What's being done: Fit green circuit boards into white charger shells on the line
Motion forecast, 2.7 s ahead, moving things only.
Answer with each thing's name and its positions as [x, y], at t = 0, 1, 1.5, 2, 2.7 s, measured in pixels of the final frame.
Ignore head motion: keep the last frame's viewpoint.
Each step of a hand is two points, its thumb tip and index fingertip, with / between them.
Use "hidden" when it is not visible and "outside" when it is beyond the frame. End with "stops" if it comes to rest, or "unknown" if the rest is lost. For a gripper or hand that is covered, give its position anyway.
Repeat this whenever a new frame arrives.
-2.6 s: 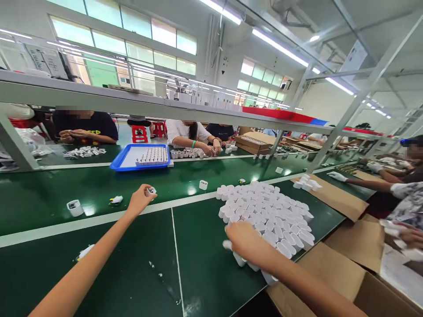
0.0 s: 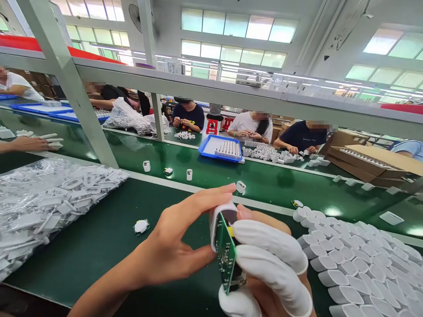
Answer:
white charger shell: [223, 225] [216, 190] [113, 138] [141, 142] [231, 214]
green circuit board with white cap: [229, 255] [210, 188] [111, 136] [138, 140] [235, 212]
left hand: [223, 240]/[234, 195] [218, 196]/[220, 170] [122, 144]/[108, 123] [157, 156]/[137, 134] [239, 224]/[239, 190]
right hand: [236, 289]/[239, 247] [211, 192]/[221, 165] unknown

